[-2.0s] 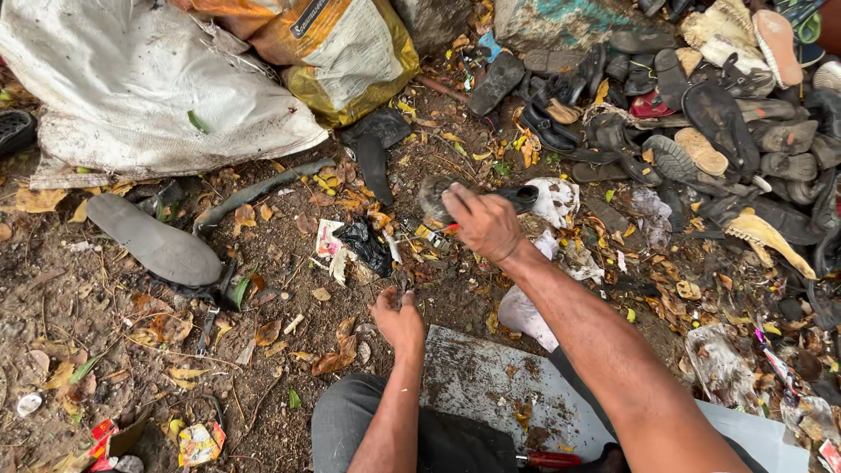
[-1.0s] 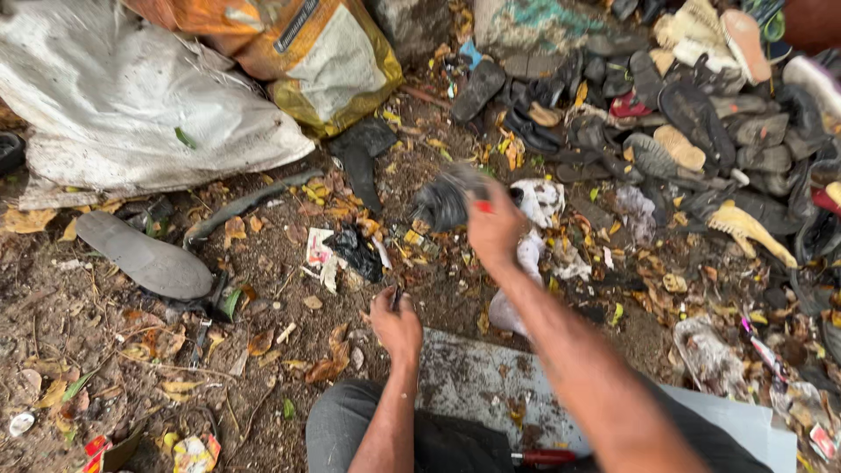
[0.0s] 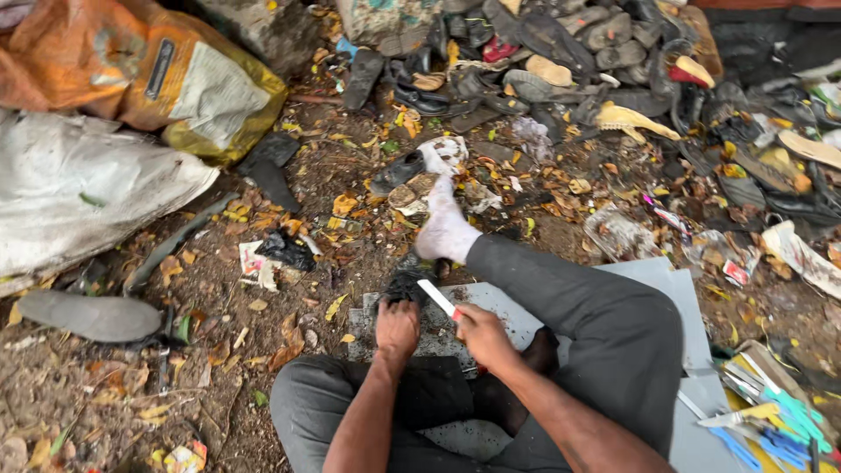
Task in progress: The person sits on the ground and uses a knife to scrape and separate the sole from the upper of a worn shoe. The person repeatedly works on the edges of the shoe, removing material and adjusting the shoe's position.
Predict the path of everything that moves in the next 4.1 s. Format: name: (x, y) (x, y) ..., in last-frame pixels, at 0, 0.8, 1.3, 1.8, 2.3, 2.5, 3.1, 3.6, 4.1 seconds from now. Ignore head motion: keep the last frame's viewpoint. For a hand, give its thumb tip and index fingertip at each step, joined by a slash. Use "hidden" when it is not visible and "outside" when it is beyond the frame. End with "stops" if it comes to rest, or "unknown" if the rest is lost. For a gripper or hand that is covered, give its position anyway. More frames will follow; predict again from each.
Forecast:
red-handled knife: (443, 302) (425, 319) (430, 332) (423, 340) (439, 348) (442, 350) (462, 370) (473, 351) (455, 398)
worn black shoe: (405, 286) (407, 291) (405, 295) (407, 294) (420, 299) (429, 299) (445, 306) (465, 306) (448, 318)
left hand: (409, 314)/(408, 310) (403, 324)/(402, 322) (400, 318)/(394, 317) (409, 318)/(401, 313) (430, 324)/(425, 326) (432, 324)/(429, 329) (458, 319)/(460, 320) (464, 306)/(463, 309) (412, 331)/(417, 328)
right hand: (460, 320)/(456, 313) (443, 339)/(436, 326) (438, 343)/(431, 328) (432, 344)/(428, 351) (444, 355)/(441, 361) (443, 357)/(442, 359) (466, 380)/(465, 379) (458, 362)/(455, 367) (470, 390)/(471, 397)

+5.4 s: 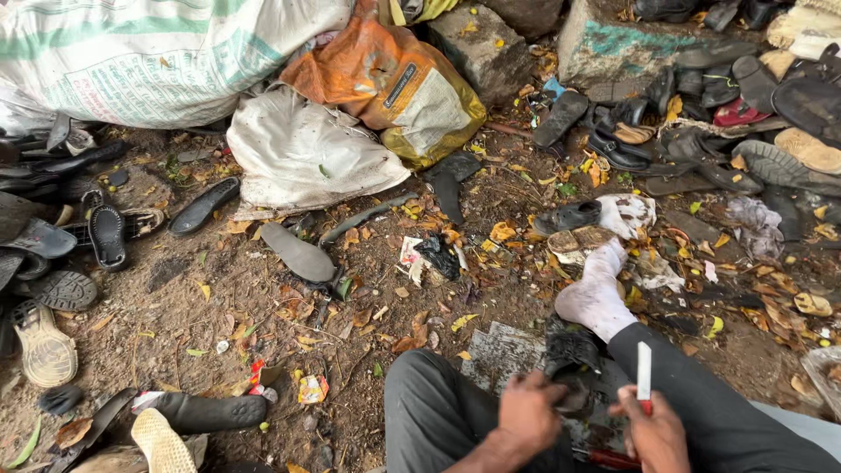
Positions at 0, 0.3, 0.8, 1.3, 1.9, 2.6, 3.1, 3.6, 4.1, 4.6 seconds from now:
red-handled knife: (644, 378) (614, 382) (615, 392) (663, 383) (602, 383) (560, 362) (541, 386) (574, 371) (578, 368) (565, 395)
worn black shoe: (573, 361) (580, 372) (580, 372) (546, 358) (523, 331) (521, 332) (524, 334) (528, 323) (548, 346) (551, 352)
left hand: (544, 403)/(551, 389) (406, 376)/(406, 359) (527, 395)/(544, 369) (563, 416)/(565, 410) (576, 345)/(568, 344) (559, 334)/(558, 330) (525, 315)/(522, 312) (553, 353)/(533, 347) (571, 351)/(559, 360) (546, 338)/(542, 355)
right hand: (615, 393)/(616, 393) (594, 397)/(607, 395) (591, 415)/(601, 402) (633, 398)/(639, 389) (610, 405)/(603, 392) (557, 378)/(551, 382) (541, 402)/(540, 403) (573, 389)/(569, 384) (579, 376)/(580, 377) (565, 400)/(565, 406)

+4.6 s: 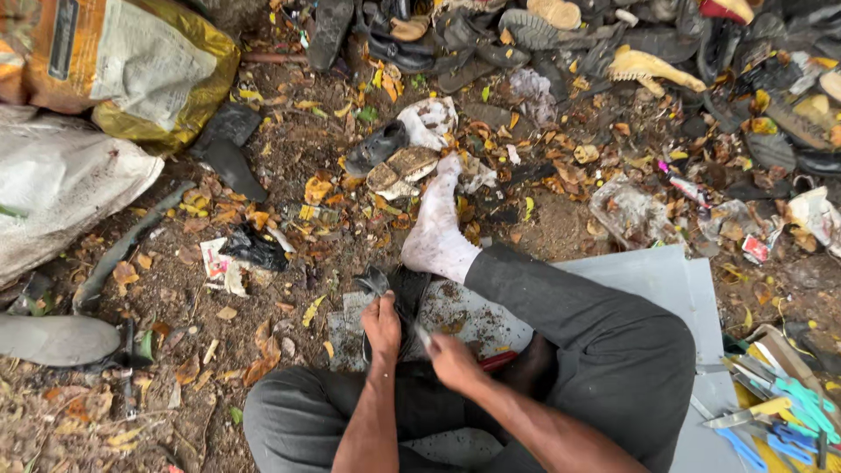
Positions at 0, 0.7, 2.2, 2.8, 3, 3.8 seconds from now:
red-handled knife: (424, 338) (413, 369) (425, 378) (404, 384) (414, 379) (409, 286)
worn black shoe: (398, 302) (395, 298) (403, 314) (398, 305) (402, 301) (395, 322)
left hand: (388, 293)/(391, 311) (419, 337)/(391, 338) (376, 326)/(374, 321) (361, 315)/(342, 288) (389, 305)/(376, 277) (381, 299)/(369, 290)
right hand: (426, 343)/(428, 347) (416, 382)/(417, 392) (431, 394)/(427, 400) (415, 404)/(410, 408) (424, 402)/(417, 405) (421, 295)/(414, 281)

